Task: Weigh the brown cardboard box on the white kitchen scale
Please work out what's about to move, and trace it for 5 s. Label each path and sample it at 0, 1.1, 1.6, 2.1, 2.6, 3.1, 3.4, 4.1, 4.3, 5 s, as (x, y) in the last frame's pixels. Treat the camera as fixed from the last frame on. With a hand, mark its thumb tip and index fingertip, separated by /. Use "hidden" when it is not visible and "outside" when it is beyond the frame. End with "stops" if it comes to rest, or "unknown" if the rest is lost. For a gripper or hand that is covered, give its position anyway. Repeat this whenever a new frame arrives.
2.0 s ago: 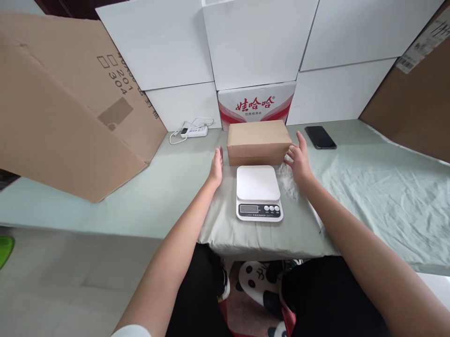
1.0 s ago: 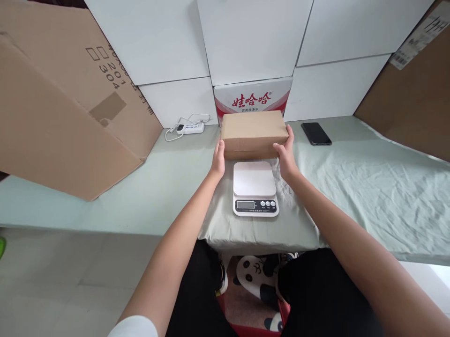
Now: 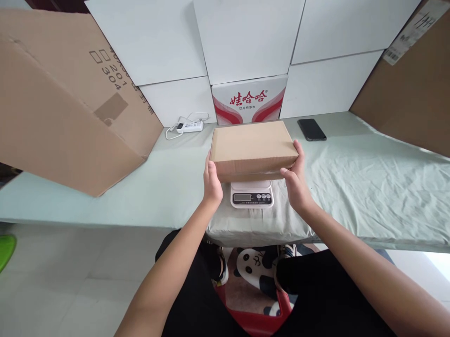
small brown cardboard box: (253, 151) (255, 155) (255, 155) (255, 151) (249, 125) (251, 135) (252, 135) (251, 135) (252, 134) (259, 146)
left hand: (207, 159)/(216, 143) (201, 160)/(209, 146) (194, 156)/(211, 148) (207, 154)/(223, 146) (208, 125)/(222, 122) (218, 133)/(227, 130) (210, 134)/(215, 129) (216, 136)/(229, 135) (215, 134)/(229, 133) (213, 148)/(228, 146)
right hand: (277, 168)/(292, 140) (289, 168)/(303, 143) (294, 162)/(299, 142) (292, 156)/(289, 141) (281, 124)/(280, 110) (277, 132)/(278, 124) (287, 129)/(287, 121) (280, 132)/(279, 123) (280, 130)/(280, 119) (301, 150)/(298, 131)

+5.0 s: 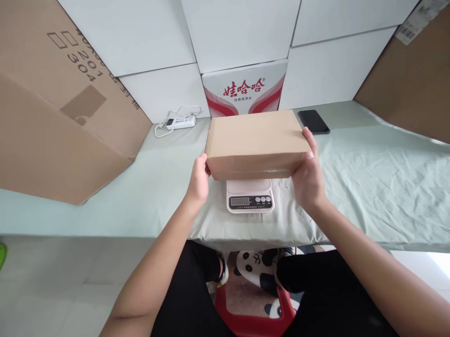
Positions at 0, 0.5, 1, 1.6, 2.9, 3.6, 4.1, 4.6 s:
small brown cardboard box: (257, 144) (253, 152) (252, 152) (252, 152) (248, 131) (245, 131) (252, 135) (253, 151)
left hand: (203, 148)/(221, 145) (207, 162)/(221, 155) (187, 154)/(195, 140) (195, 155)/(214, 144) (206, 131)/(213, 127) (208, 136)/(222, 135) (190, 147)/(206, 135) (198, 160)/(212, 153)
right hand: (307, 149)/(301, 125) (302, 160)/(295, 139) (310, 155)/(305, 132) (307, 155)/(297, 135) (276, 127)/(281, 115) (271, 132)/(269, 121) (290, 153)/(302, 123) (286, 168)/(297, 140)

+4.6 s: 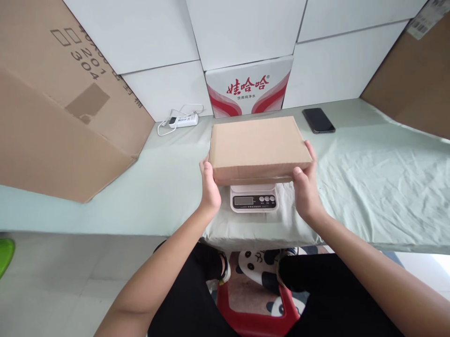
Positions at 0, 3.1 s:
small brown cardboard box: (258, 150) (254, 130)
left hand: (202, 159)/(216, 152) (213, 131)/(219, 128)
right hand: (292, 167)/(303, 139) (284, 131)/(289, 117)

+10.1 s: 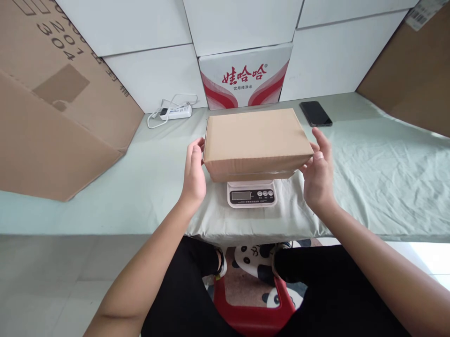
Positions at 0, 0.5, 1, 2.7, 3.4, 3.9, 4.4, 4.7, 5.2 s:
small brown cardboard box: (256, 144) (256, 144) (256, 144) (256, 144) (254, 108) (249, 122) stops
left hand: (195, 142)/(206, 136) (193, 141)/(205, 137) (195, 143)/(207, 138) (198, 145)/(211, 142) (210, 125)/(213, 107) (216, 124)/(220, 117) (211, 127)/(213, 120) (195, 132)/(199, 124) (199, 129)/(206, 126)
right hand: (313, 154)/(311, 131) (315, 149)/(314, 128) (313, 151)/(312, 128) (304, 158)/(305, 130) (288, 128)/(300, 96) (280, 121)/(281, 108) (288, 117)/(292, 105) (308, 116)/(303, 111) (295, 114)/(289, 112)

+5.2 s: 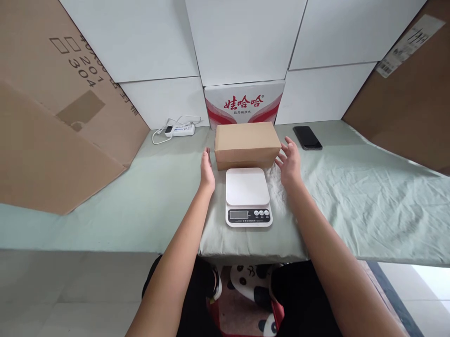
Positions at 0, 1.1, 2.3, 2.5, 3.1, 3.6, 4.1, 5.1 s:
small brown cardboard box: (247, 145) (247, 145) (246, 145) (247, 145) (249, 159) (251, 168) stops
left hand: (201, 150)/(207, 145) (203, 151)/(212, 145) (206, 150)/(215, 143) (214, 149)/(219, 144) (210, 180)/(211, 158) (208, 190)/(211, 168) (209, 189)/(211, 167) (187, 185)/(186, 166)
right hand: (287, 141)/(283, 138) (279, 144)/(276, 137) (277, 146)/(273, 138) (273, 148)/(272, 138) (286, 172)/(293, 149) (287, 182)/(292, 159) (289, 183)/(293, 159) (322, 179)/(317, 162)

